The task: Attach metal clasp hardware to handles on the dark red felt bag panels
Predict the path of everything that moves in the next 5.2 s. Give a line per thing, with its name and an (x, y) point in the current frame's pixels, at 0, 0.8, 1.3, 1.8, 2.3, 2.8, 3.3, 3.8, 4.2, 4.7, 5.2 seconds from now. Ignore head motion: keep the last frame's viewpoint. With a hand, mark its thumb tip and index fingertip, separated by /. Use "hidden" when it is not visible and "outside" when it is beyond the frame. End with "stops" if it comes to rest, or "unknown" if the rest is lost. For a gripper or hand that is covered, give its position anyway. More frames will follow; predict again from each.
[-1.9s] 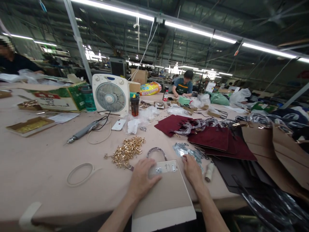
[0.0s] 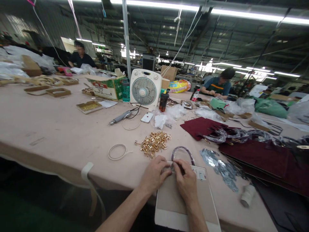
beige bag panel with handle: (186, 198) (185, 197) (185, 198) (184, 194) (186, 197) (190, 199) (187, 196) (185, 195) (185, 195) (184, 194) (184, 192)
off-white cylindrical pressing tool: (248, 195) (248, 195) (248, 195) (248, 195) (247, 190) (229, 189) (223, 186) (215, 182) (210, 179) (204, 171) (214, 176)
left hand: (171, 173)/(172, 167) (170, 172)/(173, 164) (168, 175)/(172, 164) (171, 175)/(171, 161) (170, 173)/(171, 160) (188, 184)/(197, 177) (204, 189)/(208, 179) (203, 188)/(208, 178) (202, 186)/(206, 179) (202, 185)/(206, 178) (206, 187)/(201, 166)
right hand: (176, 165)/(173, 163) (171, 165)/(168, 166) (171, 167)/(167, 166) (212, 174)/(210, 168) (244, 189)/(254, 187) (246, 178)/(233, 176) (240, 178)/(239, 177) (241, 177)/(229, 180) (231, 176)/(222, 181) (214, 163)/(206, 169) (235, 166)/(225, 170)

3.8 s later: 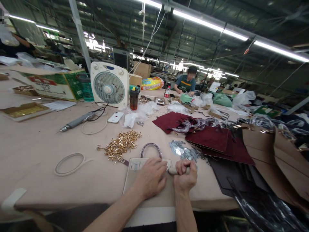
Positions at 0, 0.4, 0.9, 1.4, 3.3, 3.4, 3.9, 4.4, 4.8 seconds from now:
off-white cylindrical pressing tool: (176, 171) (171, 169) (167, 163) (175, 165) (167, 167) (167, 168) (170, 166) (157, 169) (154, 169)
left hand: (166, 179)/(171, 169) (165, 178)/(169, 169) (165, 177)/(169, 169) (169, 177)/(166, 159) (169, 176)/(165, 160) (167, 177)/(163, 157) (150, 175)/(152, 167) (149, 170)/(152, 167) (149, 169)/(152, 166)
right hand: (194, 161)/(185, 166) (186, 162)/(179, 168) (173, 153)/(168, 161) (189, 152)/(183, 158) (175, 152)/(173, 162) (178, 154)/(175, 163) (179, 152)/(175, 160) (171, 160)/(162, 168) (167, 161)/(158, 170)

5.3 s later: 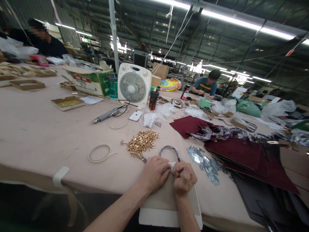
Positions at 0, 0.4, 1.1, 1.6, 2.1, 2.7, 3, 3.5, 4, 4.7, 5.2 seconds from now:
off-white cylindrical pressing tool: (176, 172) (172, 163) (176, 163) (176, 168) (176, 167) (176, 165) (173, 164) (168, 162) (172, 164) (167, 162) (178, 165)
left hand: (170, 171)/(172, 169) (170, 172)/(172, 168) (172, 172)/(175, 165) (174, 175)/(174, 167) (174, 177)/(174, 167) (174, 177)/(174, 166) (173, 174)/(172, 166) (172, 171)/(172, 167) (173, 173)/(172, 166) (171, 171)/(170, 167) (175, 178)/(172, 166)
right hand: (186, 167)/(178, 173) (177, 151)/(173, 160) (184, 142)/(180, 152) (185, 156)/(180, 166) unknown

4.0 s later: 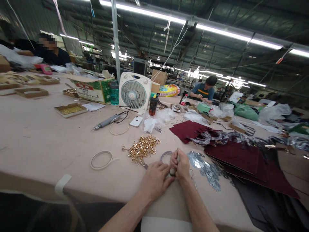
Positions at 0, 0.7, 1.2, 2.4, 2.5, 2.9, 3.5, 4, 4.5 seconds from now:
off-white cylindrical pressing tool: (173, 169) (168, 167) (179, 170) (177, 169) (172, 173) (176, 171) (188, 174) (184, 176) (163, 167)
left hand: (174, 179)/(173, 172) (172, 177)/(172, 173) (177, 184)/(174, 172) (176, 185)/(173, 173) (175, 185)/(173, 173) (175, 184)/(173, 173) (178, 185)/(174, 170) (169, 182)/(169, 163) (155, 182)/(158, 172)
right hand: (179, 149)/(176, 158) (168, 156)/(169, 168) (190, 155)/(186, 163) (186, 158)/(182, 171) (180, 159)/(178, 173) (181, 160)/(179, 173) (205, 164)/(200, 174) (198, 165)/(194, 175) (172, 147)/(170, 156)

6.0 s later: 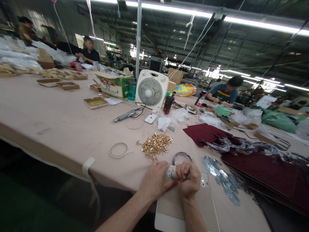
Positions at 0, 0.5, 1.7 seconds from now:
off-white cylindrical pressing tool: (179, 174) (170, 171) (197, 193)
right hand: (192, 165)/(187, 175) (175, 155)/(172, 168) (214, 177)/(207, 187)

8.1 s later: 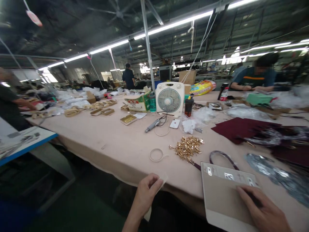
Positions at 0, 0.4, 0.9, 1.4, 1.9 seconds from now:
small piece of translucent tape: (164, 181) (205, 191) (208, 190) (209, 193) (209, 188)
left hand: (162, 180)/(161, 186) (202, 191)/(201, 195) (209, 192)/(210, 193) (207, 190)/(210, 194) (205, 185)/(207, 190)

